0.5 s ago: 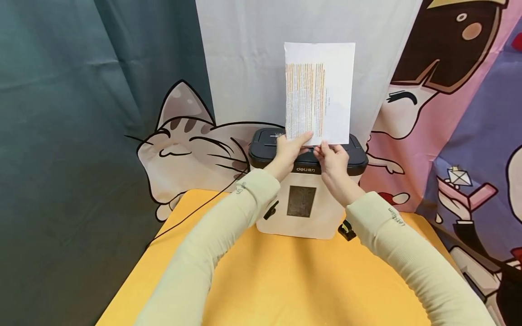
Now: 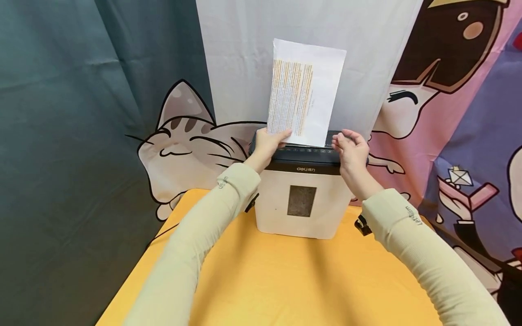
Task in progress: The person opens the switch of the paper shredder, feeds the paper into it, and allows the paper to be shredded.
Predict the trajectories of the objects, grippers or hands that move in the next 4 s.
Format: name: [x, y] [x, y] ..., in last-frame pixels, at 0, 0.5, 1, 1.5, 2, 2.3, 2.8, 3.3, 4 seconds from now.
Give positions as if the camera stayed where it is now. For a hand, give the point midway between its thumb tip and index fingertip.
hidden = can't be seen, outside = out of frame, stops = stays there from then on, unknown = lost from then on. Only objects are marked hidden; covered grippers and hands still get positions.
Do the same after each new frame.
white paper sheet with orange highlighted text: [304, 94] [300, 94] [301, 102] [305, 111] [307, 120] [309, 125] [307, 130] [307, 134] hidden
left hand: [288, 129] [270, 119] [266, 105] [270, 102] [273, 108] [267, 117] [266, 123] [273, 129] unknown
right hand: [340, 132] [360, 115] [353, 102] [342, 112] [350, 123] [350, 129] [346, 132] [347, 141] unknown

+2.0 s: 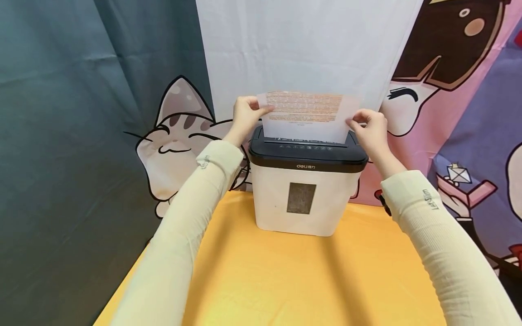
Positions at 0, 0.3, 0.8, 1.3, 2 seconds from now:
white paper sheet with orange highlighted text: [308, 118] [309, 122] [307, 127] [307, 132] hidden
left hand: [273, 105] [267, 114] [265, 120] [272, 127] unknown
right hand: [350, 120] [350, 126] [346, 130] [347, 138] unknown

